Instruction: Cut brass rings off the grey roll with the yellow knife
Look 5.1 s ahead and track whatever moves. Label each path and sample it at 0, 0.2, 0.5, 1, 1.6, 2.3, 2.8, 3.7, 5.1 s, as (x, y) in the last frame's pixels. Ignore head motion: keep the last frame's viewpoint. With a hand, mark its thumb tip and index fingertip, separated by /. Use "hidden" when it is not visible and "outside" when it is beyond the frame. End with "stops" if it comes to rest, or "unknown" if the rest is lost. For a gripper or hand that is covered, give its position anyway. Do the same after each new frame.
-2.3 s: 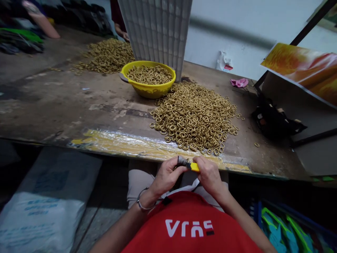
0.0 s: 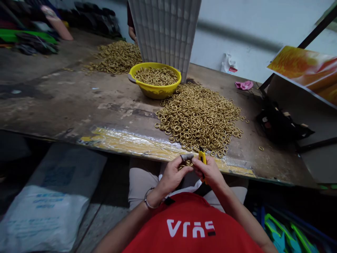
yellow utility knife: (203, 159) (203, 158) (201, 164) (198, 168) (224, 158) (215, 166) (217, 172) (218, 159) (205, 172)
left hand: (191, 167)/(192, 159) (192, 164)/(191, 164) (190, 162)/(189, 164) (192, 167)/(192, 164) (183, 180)/(183, 177) (202, 164)/(201, 164) (204, 175)/(204, 177) (205, 181)/(200, 186) (204, 171)/(199, 174)
right hand: (192, 158)/(198, 167) (193, 157)/(197, 166) (197, 164)/(199, 170) (202, 167)/(198, 169) (220, 156)/(220, 160) (207, 164)/(209, 171) (208, 171)/(208, 176) (219, 161)/(216, 162) (209, 175)/(203, 172)

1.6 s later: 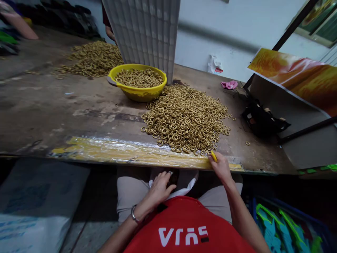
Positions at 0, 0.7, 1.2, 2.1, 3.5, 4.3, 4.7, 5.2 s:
yellow utility knife: (214, 156) (204, 165) (205, 171) (208, 158) (195, 172) (212, 158) (201, 150) (206, 160)
handful of brass rings: hidden hidden hidden (192, 176) hidden (194, 176) (190, 174) (186, 172)
left hand: (174, 183)/(174, 180) (191, 164)/(190, 165) (192, 176)/(193, 178) (194, 182)/(189, 187) (193, 172)/(189, 175) (195, 181)/(190, 183) (189, 162)/(188, 163) (194, 162)/(194, 165)
right hand: (210, 155)/(210, 159) (196, 164)/(199, 170) (197, 171)/(197, 176) (209, 160)/(206, 161) (199, 174)/(193, 172) (212, 160)/(210, 160) (205, 153)/(203, 154) (198, 160)/(198, 166)

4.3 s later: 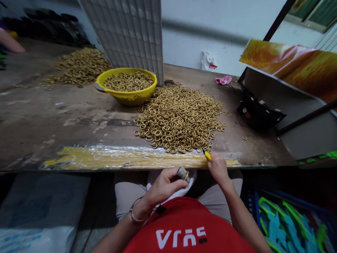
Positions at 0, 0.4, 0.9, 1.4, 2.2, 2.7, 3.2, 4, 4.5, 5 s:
yellow utility knife: (207, 155) (197, 149) (200, 158) (193, 168) (208, 150) (200, 155) (193, 164) (198, 154) (194, 160) (189, 168)
handful of brass rings: (187, 176) (183, 175) (179, 173) (179, 171) (180, 168) (187, 164) (185, 160) (181, 163) (178, 165) (178, 168)
left hand: (188, 181)/(183, 184) (182, 163)/(182, 163) (186, 162)/(188, 165) (187, 164)/(185, 169) (184, 159)/(185, 164) (187, 160)/(187, 160) (185, 164)/(183, 165) (181, 168)/(179, 170) (176, 165)/(175, 163) (177, 167)/(176, 170)
right hand: (208, 157)/(206, 158) (200, 151)/(200, 152) (191, 159)/(192, 166) (199, 171)/(190, 168) (206, 150)/(205, 153) (190, 156)/(189, 159) (195, 165)/(188, 162) (190, 155)/(192, 163) (181, 163)/(183, 163) (187, 168)/(182, 169)

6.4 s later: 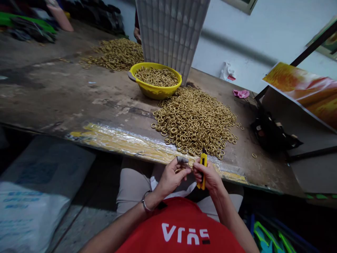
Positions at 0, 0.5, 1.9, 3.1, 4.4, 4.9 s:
yellow utility knife: (203, 167) (203, 168) (203, 166) (195, 155) (197, 169) (192, 170)
handful of brass rings: (186, 169) (189, 170) (177, 181) (174, 175) (176, 180) (174, 179)
left hand: (191, 169)/(187, 165) (189, 171)/(190, 173) (188, 169)/(188, 168) (181, 167)/(178, 169) (188, 169)/(186, 170) (187, 169)/(182, 173)
right hand: (195, 164)/(197, 165) (194, 167)/(195, 176) (192, 165)/(192, 168) (201, 159)/(195, 153) (191, 168)/(190, 173) (198, 171)/(192, 169)

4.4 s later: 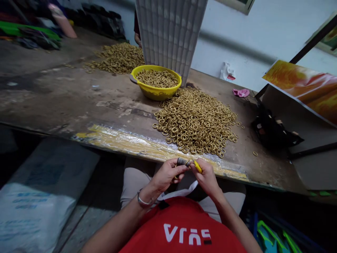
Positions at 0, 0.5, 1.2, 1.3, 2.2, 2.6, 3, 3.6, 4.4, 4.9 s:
yellow utility knife: (197, 167) (193, 168) (193, 149) (199, 151) (193, 167) (194, 154) (190, 147) (186, 148) (193, 161) (191, 163)
handful of brass rings: (177, 177) (175, 176) (174, 174) (175, 171) (181, 173) (184, 172) hidden hidden hidden hidden
left hand: (189, 166)/(187, 168) (188, 167)/(184, 171) (182, 163)/(182, 168) (182, 160)/(180, 165) (185, 165)/(184, 167) (185, 178)/(183, 180) (180, 174)/(178, 175) (180, 160)/(177, 162) (186, 160)/(183, 161) (185, 162)/(182, 166)
right hand: (192, 165)/(191, 170) (199, 169)/(193, 167) (196, 152)/(193, 152) (193, 151)/(193, 154) (198, 169)/(191, 166) (201, 157)/(197, 156) (190, 150)/(189, 151) (186, 151)/(184, 153) (191, 162)/(188, 164) (199, 164)/(193, 162)

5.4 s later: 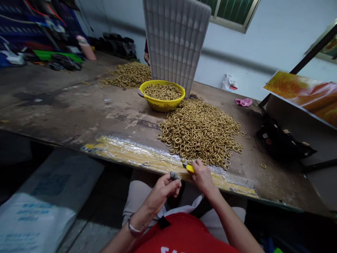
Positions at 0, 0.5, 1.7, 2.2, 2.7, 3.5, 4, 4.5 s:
yellow utility knife: (190, 168) (187, 165) (198, 185) (214, 165) (224, 170) (225, 174) (187, 161) (205, 161)
few brass rings: (179, 180) (180, 198) (188, 182) (190, 193) (186, 190) (180, 187) (186, 177) (191, 167)
left hand: (180, 180)/(178, 183) (181, 193)/(182, 194) (188, 187)/(186, 187) (188, 200)/(187, 200) (178, 166)/(175, 169) (181, 188)/(179, 188) (182, 187)/(179, 192) (188, 167)/(189, 170)
right hand: (195, 172)/(191, 168) (194, 168)/(191, 167) (195, 187)/(197, 191) (217, 170)/(214, 170) (223, 174)/(224, 175) (221, 174)/(221, 181) (192, 164)/(189, 164) (196, 163)/(195, 167)

